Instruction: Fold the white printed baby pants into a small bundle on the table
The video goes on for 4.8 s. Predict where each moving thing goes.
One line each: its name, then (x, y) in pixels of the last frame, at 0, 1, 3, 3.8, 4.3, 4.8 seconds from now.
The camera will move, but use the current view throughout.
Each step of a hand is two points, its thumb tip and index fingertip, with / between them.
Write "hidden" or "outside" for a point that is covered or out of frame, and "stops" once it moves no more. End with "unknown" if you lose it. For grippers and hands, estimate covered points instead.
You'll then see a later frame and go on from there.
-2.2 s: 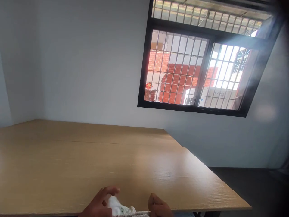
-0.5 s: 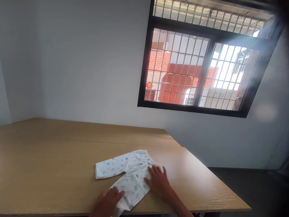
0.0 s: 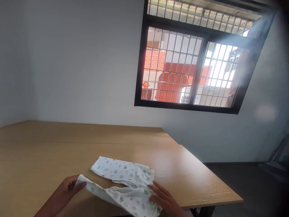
white printed baby pants: (126, 186) (125, 176) (131, 189) (129, 183) (126, 192) (126, 189)
right hand: (159, 212)/(150, 202) (154, 167)/(152, 158) unknown

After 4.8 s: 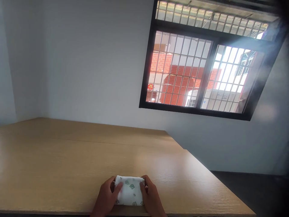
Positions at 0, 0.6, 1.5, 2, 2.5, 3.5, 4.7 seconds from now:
white printed baby pants: (130, 190) (130, 187) (130, 188) (131, 181) (131, 183) (131, 200) (140, 196)
left hand: (122, 179)/(121, 179) (123, 202)/(130, 191) (121, 204)/(130, 189) (126, 193)/(133, 178) (127, 189)/(129, 172) (115, 200)/(126, 185) (120, 172)/(119, 172)
right hand: (140, 181)/(140, 184) (131, 202)/(131, 187) (134, 205)/(132, 192) (133, 194)/(131, 177) (135, 192)/(139, 175) (140, 185)/(139, 192) (160, 180)/(171, 180)

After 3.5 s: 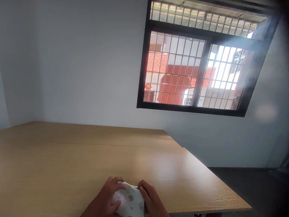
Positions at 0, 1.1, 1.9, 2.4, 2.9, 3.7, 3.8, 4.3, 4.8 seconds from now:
white printed baby pants: (130, 201) (137, 197) (124, 182) (125, 185) (125, 186) (131, 165) (131, 167) (130, 185) (131, 195)
left hand: (113, 202)/(125, 186) (117, 174)/(116, 173) (153, 211)/(158, 206) (115, 195)/(116, 181) (110, 185)/(111, 188) (126, 184)/(132, 171) (131, 190)/(134, 173) (125, 192)/(128, 177) (125, 187)/(125, 190)
right hand: (139, 185)/(138, 193) (157, 179)/(168, 179) (136, 164)/(135, 158) (143, 168)/(142, 167) (146, 172)/(145, 172) (152, 170)/(148, 165) (152, 173)/(149, 168) (140, 194)/(136, 184) (139, 187)/(137, 184)

